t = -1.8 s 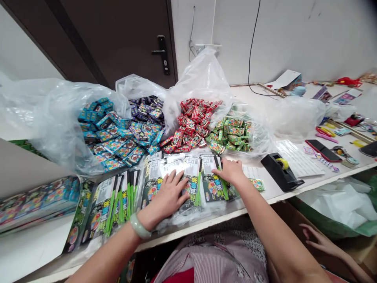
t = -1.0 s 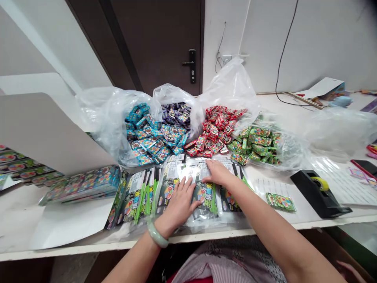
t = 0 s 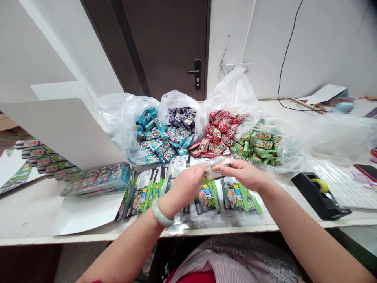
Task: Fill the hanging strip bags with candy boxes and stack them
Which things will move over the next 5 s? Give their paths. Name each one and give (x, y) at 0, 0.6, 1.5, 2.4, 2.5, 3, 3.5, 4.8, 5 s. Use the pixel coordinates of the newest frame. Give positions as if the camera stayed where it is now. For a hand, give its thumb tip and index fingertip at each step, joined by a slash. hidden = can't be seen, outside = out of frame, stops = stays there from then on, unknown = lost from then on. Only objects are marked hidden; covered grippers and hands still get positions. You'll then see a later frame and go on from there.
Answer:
black and green printed strip bag: (213, 172) (217, 177) (214, 229) (214, 230) (214, 231) (212, 232) (215, 227) (216, 224) (213, 227)
left hand: (202, 174)/(209, 167) (212, 184)/(214, 181) (205, 207)/(206, 194) (208, 202)/(207, 200) (209, 199)/(207, 197) (205, 203)/(206, 205) (208, 200)/(210, 200) (212, 197)/(210, 200) (211, 199)/(211, 202)
right hand: (218, 169)/(213, 172) (224, 174)/(224, 176) (225, 206)/(223, 199) (225, 204)/(227, 204) (223, 199)/(225, 199) (222, 207)/(221, 206) (223, 204)/(222, 205) (264, 180)/(264, 182) (219, 195)/(220, 198)

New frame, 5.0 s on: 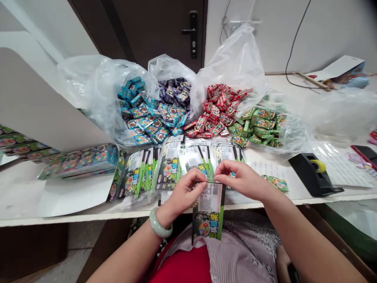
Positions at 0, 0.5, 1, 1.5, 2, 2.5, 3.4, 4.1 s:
black and green printed strip bag: (209, 212) (204, 211) (206, 209) (188, 166) (187, 162) (186, 164) (186, 164) (196, 163)
green candy pack: (240, 141) (240, 141) (240, 141) (240, 141) (244, 132) (213, 163) (214, 173) (227, 159)
left hand: (207, 183)/(206, 186) (211, 186)/(206, 184) (208, 185)/(205, 179) (169, 151)/(165, 146) (168, 164)/(160, 155) (212, 163)/(209, 150) (210, 172)/(210, 167) (190, 177)/(196, 151)
right hand: (216, 179)/(217, 182) (210, 179)/(212, 181) (207, 181)/(210, 179) (247, 139)/(242, 140) (250, 137)/(250, 140) (222, 167)/(222, 173) (214, 185)/(212, 161) (225, 168)/(224, 153)

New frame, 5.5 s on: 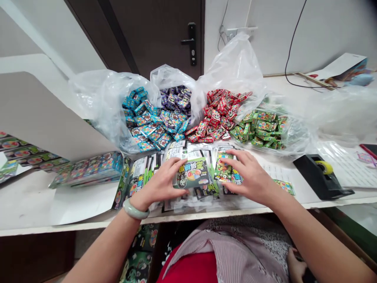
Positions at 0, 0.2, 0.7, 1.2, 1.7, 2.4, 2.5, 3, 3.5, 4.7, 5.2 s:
black and green printed strip bag: (190, 175) (192, 175) (199, 183) (185, 169) (170, 167) (179, 169) (181, 170) (189, 172) (193, 177) hidden hidden
green candy pack: (227, 167) (228, 165) (224, 185) hidden hidden hidden hidden hidden hidden hidden hidden
red candy pack: hidden hidden hidden (223, 134) (218, 133) (226, 163) (227, 163) (222, 170) (221, 174) hidden hidden
purple candy pack: hidden hidden hidden hidden hidden hidden hidden hidden hidden (169, 98) (168, 106)
left hand: (187, 191)/(189, 161) (190, 194)/(191, 161) (196, 201)/(196, 166) (186, 187)/(182, 158) (170, 183)/(166, 157) (178, 183)/(175, 157) (179, 185)/(178, 158) (188, 191)/(186, 157) (193, 197)/(192, 162) unknown
right hand: (225, 180)/(220, 163) (227, 175)/(224, 159) (223, 195)/(215, 170) (226, 156)/(222, 154) (215, 133)/(220, 127) (233, 168)/(233, 161) (230, 176)/(226, 154) (225, 187)/(214, 157) (222, 190)/(212, 165) (168, 102)/(171, 93) (168, 112)/(166, 101)

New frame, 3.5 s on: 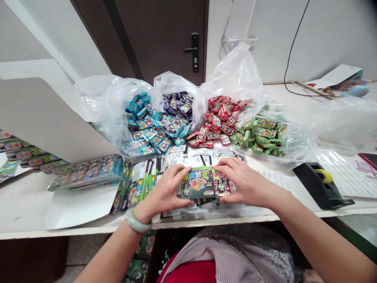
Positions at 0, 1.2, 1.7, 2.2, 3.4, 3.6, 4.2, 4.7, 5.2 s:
black and green printed strip bag: (194, 183) hidden hidden (159, 170) (165, 182) (169, 181) (178, 183) (175, 180) (161, 180)
purple candy pack: hidden (171, 103) (171, 111) (172, 130) (205, 174) (206, 174) (203, 182) hidden hidden
blue candy pack: hidden hidden hidden hidden hidden hidden hidden (171, 141) (179, 139)
right hand: (223, 197)/(213, 171) (170, 108)/(173, 99) (170, 117)/(168, 106) (174, 139)/(165, 124) (208, 187)/(203, 173) (208, 185)/(206, 164) (207, 192)/(194, 173) (192, 180)/(184, 171) (180, 132)/(182, 133)

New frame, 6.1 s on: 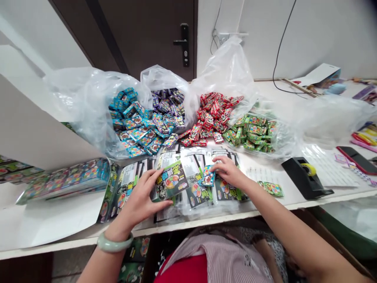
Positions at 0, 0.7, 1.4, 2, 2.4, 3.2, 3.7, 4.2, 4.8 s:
black and green printed strip bag: (169, 182) (182, 185) (187, 186) (198, 193) (203, 223) (211, 231) (206, 241) (203, 244) (205, 239)
blue candy pack: (208, 176) (212, 181) (214, 183) (210, 170) (204, 194) (213, 194) (207, 206) (203, 211) (202, 207)
left hand: (169, 198)/(164, 168) (178, 203)/(176, 170) (182, 204)/(182, 170) (198, 194)/(189, 173) (197, 215)/(185, 185) (199, 192)/(197, 187) (199, 199)/(198, 203) (198, 203)/(195, 209) (201, 214)/(200, 198)
right hand: (222, 171)/(213, 171) (217, 194)/(205, 171) (218, 192)/(201, 174) (217, 185)/(214, 168) (219, 204)/(217, 188) (220, 194)/(220, 189) (215, 199)/(218, 203) (214, 204)/(215, 210) (219, 208)/(219, 210)

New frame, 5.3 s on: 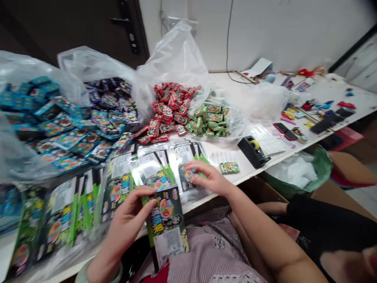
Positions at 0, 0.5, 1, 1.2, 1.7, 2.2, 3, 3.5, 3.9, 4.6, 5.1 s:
black and green printed strip bag: (167, 225) (169, 221) (167, 224) (167, 225) (152, 240) (151, 241) outside outside outside outside outside
black and green printed strip bag: (187, 164) (187, 164) (187, 164) (187, 164) (187, 164) (187, 164) (187, 164) (187, 164) (187, 164) (186, 172) (192, 165)
left hand: (154, 201)/(153, 195) (156, 197)/(154, 191) (157, 196)/(156, 191) (160, 196)/(159, 193) (156, 199)/(158, 197) (163, 198)/(157, 197) outside outside unknown
right hand: (197, 171)/(193, 168) (228, 149)/(229, 150) (230, 148)/(232, 151) (206, 162)/(208, 164) (164, 189)/(168, 193) (162, 190)/(166, 191) (175, 182)/(175, 181) (174, 180)/(177, 182) (187, 157)/(185, 155) (183, 168)/(181, 150) (193, 142)/(199, 139)

